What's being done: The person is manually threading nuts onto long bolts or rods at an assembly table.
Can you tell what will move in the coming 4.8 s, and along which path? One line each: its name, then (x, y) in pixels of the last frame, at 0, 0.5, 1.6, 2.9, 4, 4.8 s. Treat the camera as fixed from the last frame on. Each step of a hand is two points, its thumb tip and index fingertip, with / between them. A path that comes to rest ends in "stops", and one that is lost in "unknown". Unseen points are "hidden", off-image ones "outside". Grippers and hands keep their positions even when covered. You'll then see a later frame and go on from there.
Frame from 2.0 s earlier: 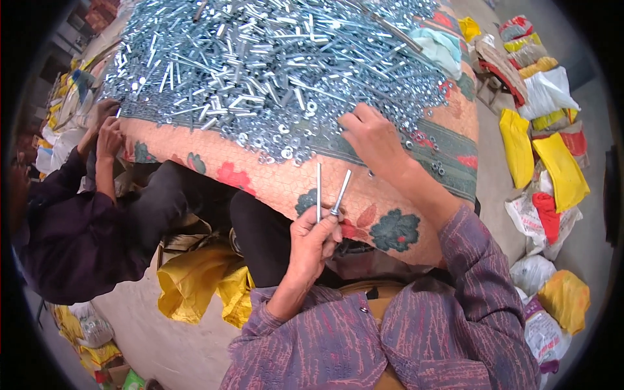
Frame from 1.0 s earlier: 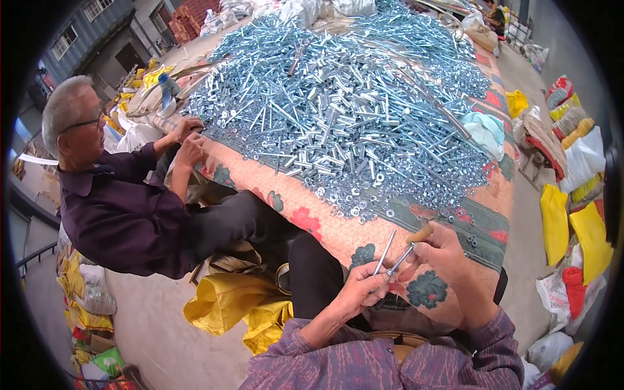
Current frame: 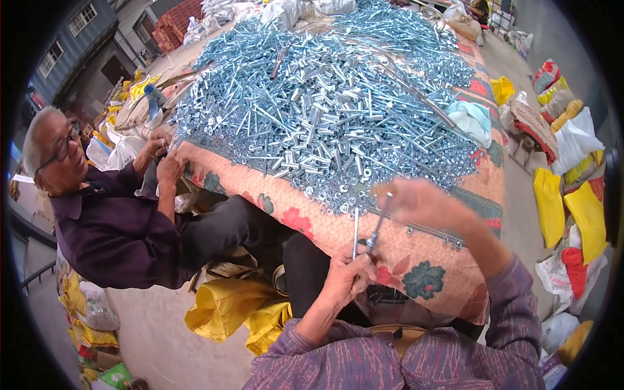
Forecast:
long steel bolt with washers: (378, 225) (369, 227) (408, 235) (418, 269) hidden hidden
long steel bolt: (356, 234) (349, 233) (373, 237) (390, 278) (368, 237) (376, 254)
left hand: (367, 254)/(374, 253) (359, 251)/(368, 249) (383, 258)/(381, 259) (385, 287)/(385, 282) (363, 252)/(370, 249) (364, 267)/(367, 262)
right hand: (390, 209)/(386, 199) (364, 96)/(340, 77) (410, 230)/(404, 219) (416, 257)/(408, 251) (386, 213)/(389, 207) (386, 250)/(380, 244)

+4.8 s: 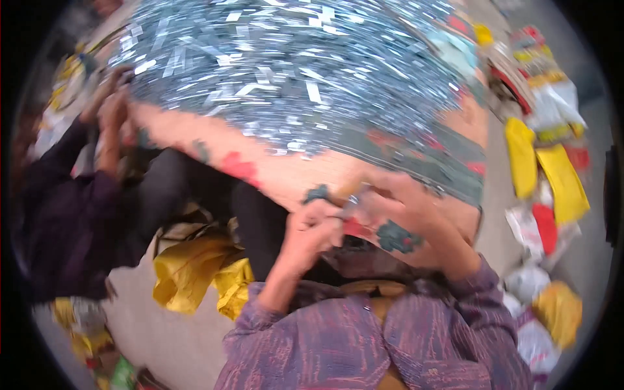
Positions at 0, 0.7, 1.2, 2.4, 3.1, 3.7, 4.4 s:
long steel bolt: (351, 203) (373, 197) (374, 201) (388, 202) (399, 215) (375, 196) (375, 192)
small steel hex nut: hidden hidden hidden hidden (390, 227) (369, 204) (365, 205)
left hand: (337, 220)/(340, 214) (359, 220)/(362, 224) (363, 225)/(364, 229) (370, 216)/(375, 221) (381, 233)/(387, 216) (364, 211)/(367, 227) (357, 214)/(363, 229)
right hand: (364, 200)/(355, 191) (419, 127)/(419, 121) (425, 138)/(427, 130) (411, 178)/(413, 176) (392, 229)/(390, 217) (396, 208)/(393, 193) (407, 200)/(395, 187)

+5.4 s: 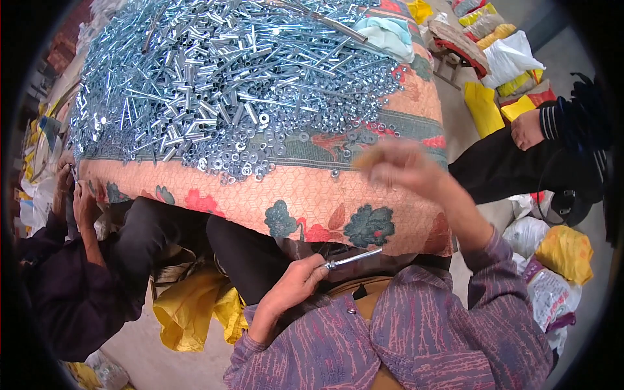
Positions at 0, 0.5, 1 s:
left hand: (327, 266)/(324, 273) (329, 253)/(330, 242) (202, 136)/(199, 121)
right hand: (371, 175)/(359, 168) (362, 56)/(338, 41) (355, 56)/(340, 34)

